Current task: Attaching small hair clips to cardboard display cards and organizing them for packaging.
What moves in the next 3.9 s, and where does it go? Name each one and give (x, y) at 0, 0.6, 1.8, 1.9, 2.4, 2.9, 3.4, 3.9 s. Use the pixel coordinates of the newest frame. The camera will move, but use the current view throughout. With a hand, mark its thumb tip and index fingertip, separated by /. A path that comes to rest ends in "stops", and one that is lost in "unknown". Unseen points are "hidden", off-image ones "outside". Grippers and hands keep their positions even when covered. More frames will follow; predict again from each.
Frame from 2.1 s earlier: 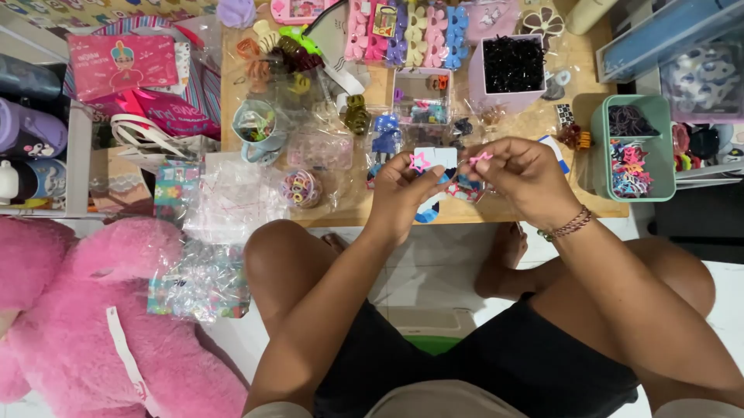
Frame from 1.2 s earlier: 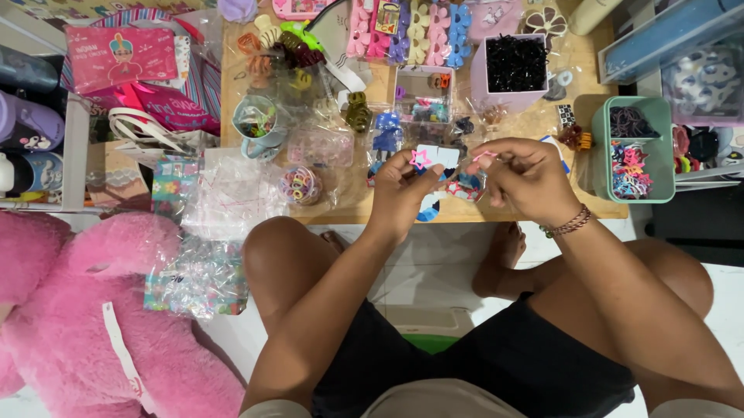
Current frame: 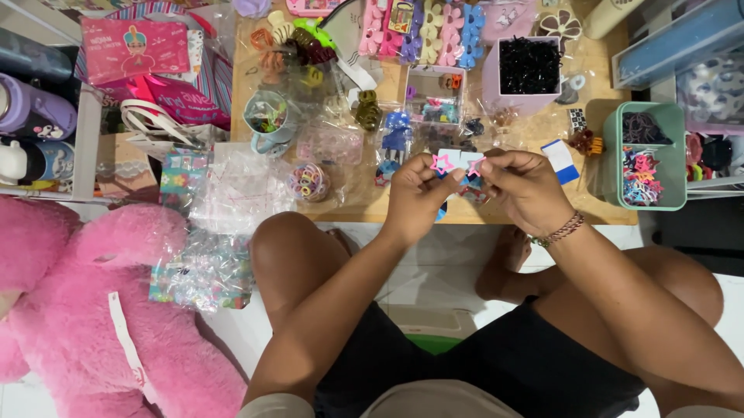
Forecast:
blue and white display card with pink star: (459, 163) (456, 165) (452, 169) (452, 169) (453, 169) (447, 208) (440, 204) (467, 168)
light pink star hair clip: (474, 167) (472, 170) (469, 170) (470, 171) (472, 171) (461, 221) (458, 200) (487, 168)
left hand: (464, 172)/(445, 177) (458, 174)/(451, 177) (469, 175)/(470, 173) (470, 177)/(471, 173) (471, 178)/(471, 172) (459, 236)/(457, 209) (431, 209)/(424, 182) (307, 132)/(275, 113)
right hand: (483, 166)/(485, 166) (471, 169)/(478, 168) (476, 161)/(476, 174) (477, 162)/(478, 176) (483, 158)/(479, 177) (459, 216)/(448, 189) (446, 211)/(452, 222) (471, 177)/(472, 176)

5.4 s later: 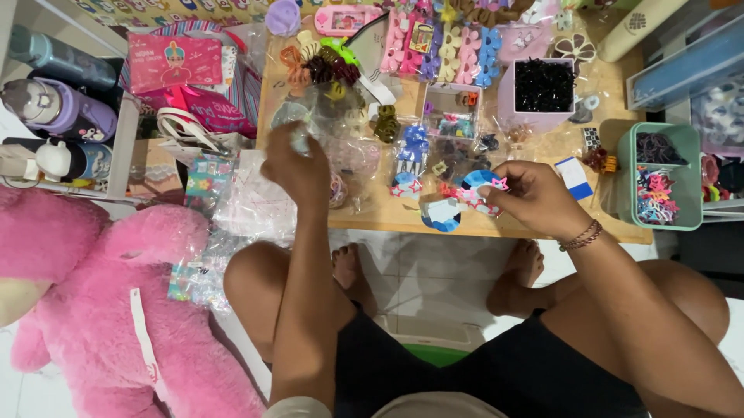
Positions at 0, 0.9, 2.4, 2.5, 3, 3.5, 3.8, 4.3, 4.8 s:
blue and white display card with pink star: (480, 186) (496, 157) (501, 164) (501, 165) (482, 172) (488, 163) (494, 160) (525, 135) (532, 132)
small clear plastic bag: (312, 130) (358, 127) (463, 177) (465, 178) (460, 190) (460, 186) (465, 188) (500, 179) (510, 180)
small clear plastic bag: (312, 130) (355, 127) (458, 177) (459, 178) (455, 189) (450, 184) (445, 181) (394, 156) (312, 133)
left hand: (308, 139)/(301, 122) (347, 122)/(338, 103) (442, 192)/(439, 153) (442, 190)/(438, 151) (446, 184)/(444, 190) (441, 173)/(440, 177) (436, 167)/(436, 174) (387, 145)/(396, 158) (307, 137)/(313, 143)
right hand: (483, 191)/(485, 191) (504, 164)/(495, 162) (504, 184)/(509, 186) (495, 190)/(498, 181) (475, 194)/(477, 186) (477, 182)/(480, 175) (479, 175)/(481, 173) (520, 146)/(518, 150) (532, 141)/(532, 145)

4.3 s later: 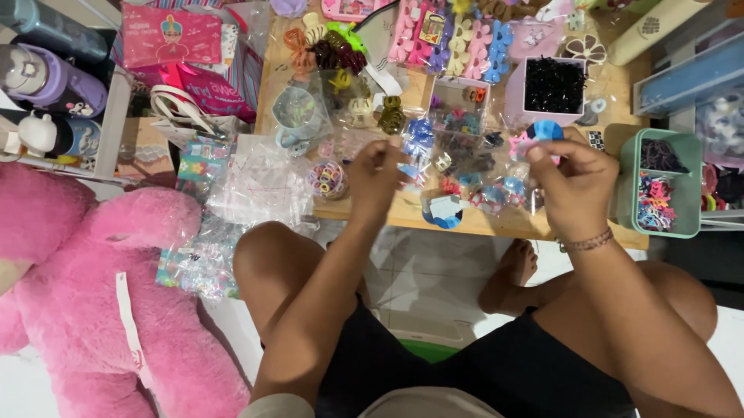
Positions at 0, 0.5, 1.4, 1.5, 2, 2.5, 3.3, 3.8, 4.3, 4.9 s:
blue and white display card with pink star: (538, 136) (546, 133) (496, 151) (506, 144) (495, 178) (495, 185) (483, 193) (468, 200) (458, 203) (595, 149)
light pink star hair clip: hidden hidden hidden hidden (517, 177) (516, 178) (496, 183) (472, 186) (464, 194) (604, 139)
small clear plastic bag: (509, 180) (520, 181) (474, 186) (480, 182) (472, 201) (476, 203) (475, 200) (469, 194) (462, 195) (598, 143)
small clear plastic bag: (401, 151) (316, 122) hidden hidden hidden hidden hidden hidden hidden hidden
left hand: (395, 139)/(403, 153) (311, 126)/(316, 133) (468, 183)/(466, 176) (461, 183)/(456, 176) (475, 205)/(462, 177) (477, 213)/(468, 185) (469, 196)/(464, 180) (461, 184)/(467, 176) (456, 177)/(465, 170) (407, 153)/(415, 154)
right hand: (532, 147)/(529, 151) (545, 142)/(544, 147) (484, 169)/(488, 165) (504, 161)/(499, 156) (499, 189)/(515, 159) (496, 191)/(499, 165) (489, 195)/(496, 174) (476, 187)/(478, 184) (470, 206)/(472, 186) (616, 147)/(618, 144)

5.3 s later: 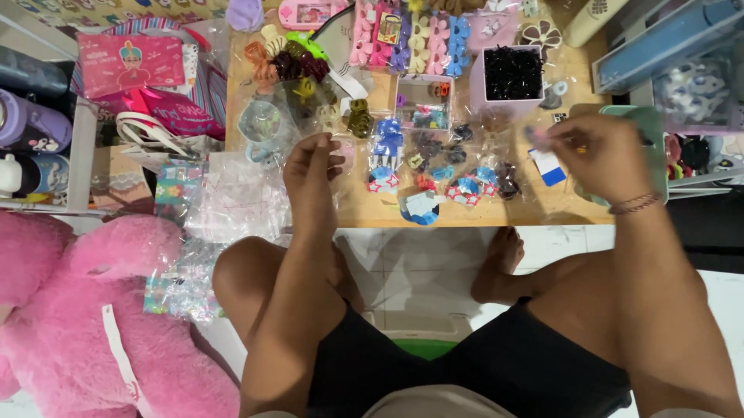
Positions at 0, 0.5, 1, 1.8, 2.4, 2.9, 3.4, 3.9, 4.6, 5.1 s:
blue and white display card with pink star: (539, 137) (403, 186) (381, 187) (377, 181) stops
light pink star hair clip: (492, 147) (405, 178) (388, 182) (382, 177) hidden hidden hidden hidden hidden hidden
small clear plastic bag: (539, 137) (410, 183) (382, 184) (378, 177) stops
blue and white display card: (420, 207) (420, 207) (420, 207) (408, 206) (433, 205) (442, 182) (427, 172) (407, 166) (422, 168) (424, 171)
left hand: (323, 143)/(329, 138) (397, 186)/(398, 176) (375, 192)/(374, 181) (353, 163)/(352, 156) (431, 204)/(433, 195) (425, 186)/(402, 197) (415, 170)/(410, 172) (412, 170)/(398, 154) (417, 174)/(419, 173) (420, 177)/(422, 174)
right hand: (541, 143)/(546, 137) (429, 181)/(429, 160) (428, 227)/(433, 214) (427, 220)/(425, 221) (453, 203)/(441, 188) (657, 155)/(650, 160) (623, 165)/(638, 168) (610, 152)/(600, 150) (500, 166)/(491, 145) (497, 158)/(489, 148)

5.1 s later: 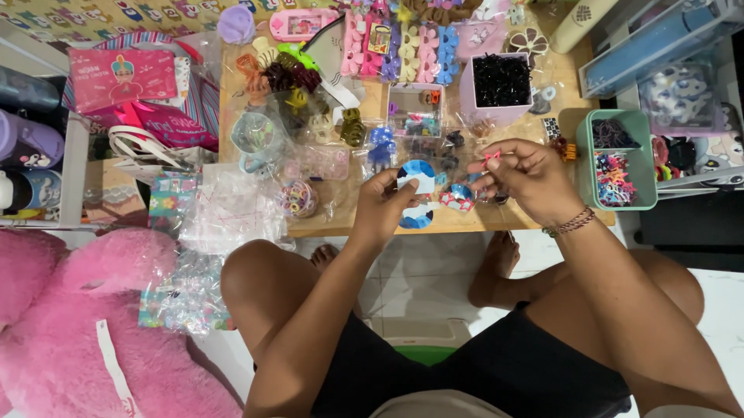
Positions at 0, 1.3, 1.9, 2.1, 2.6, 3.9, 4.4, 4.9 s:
blue and white display card: (416, 179) (420, 176) (429, 180) (430, 182) (432, 186) (426, 191) (427, 192) (432, 183)
hot pink star hair clip: (492, 158) (479, 175) (461, 180) (457, 179) (446, 187) (441, 189) (440, 191) (444, 182)
left hand: (414, 183)/(416, 180) (416, 181)/(415, 176) (426, 187)/(426, 184) (427, 189)/(426, 186) (430, 192)/(428, 192) (433, 189)/(435, 192) (437, 190)/(440, 193) (431, 183)/(434, 187)
right hand: (488, 162)/(481, 153) (479, 173)/(479, 173) (461, 181)/(460, 181) (463, 178)/(458, 177) (451, 188)/(450, 188) (443, 190)/(442, 196) (447, 188)/(445, 201) (452, 185)/(451, 182)

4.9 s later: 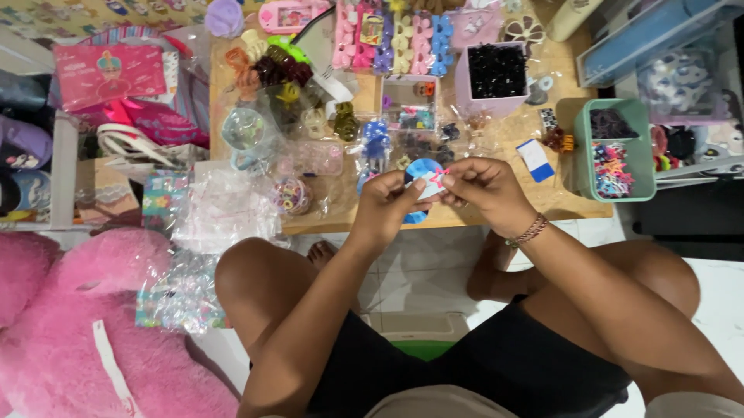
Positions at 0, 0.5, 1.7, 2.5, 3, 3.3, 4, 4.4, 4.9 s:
blue and white display card: (424, 179) (445, 205) (421, 176) stops
hot pink star hair clip: (437, 178) (454, 194) (421, 163) stops
left hand: (423, 179)/(427, 183) (447, 217)/(439, 214) (420, 177)/(406, 198) (420, 177)/(419, 191) (423, 178)/(421, 191) (423, 179)/(421, 191) (419, 178)/(406, 196) (424, 182)/(413, 201) (423, 180)/(411, 199)
right hand: (445, 180)/(443, 177) (460, 194)/(460, 185) (628, 142)/(618, 138) (620, 165)/(626, 170) (613, 140)/(632, 135) (603, 164)/(629, 181) (609, 176)/(624, 172) (615, 163)/(628, 181) (637, 156)/(631, 164)

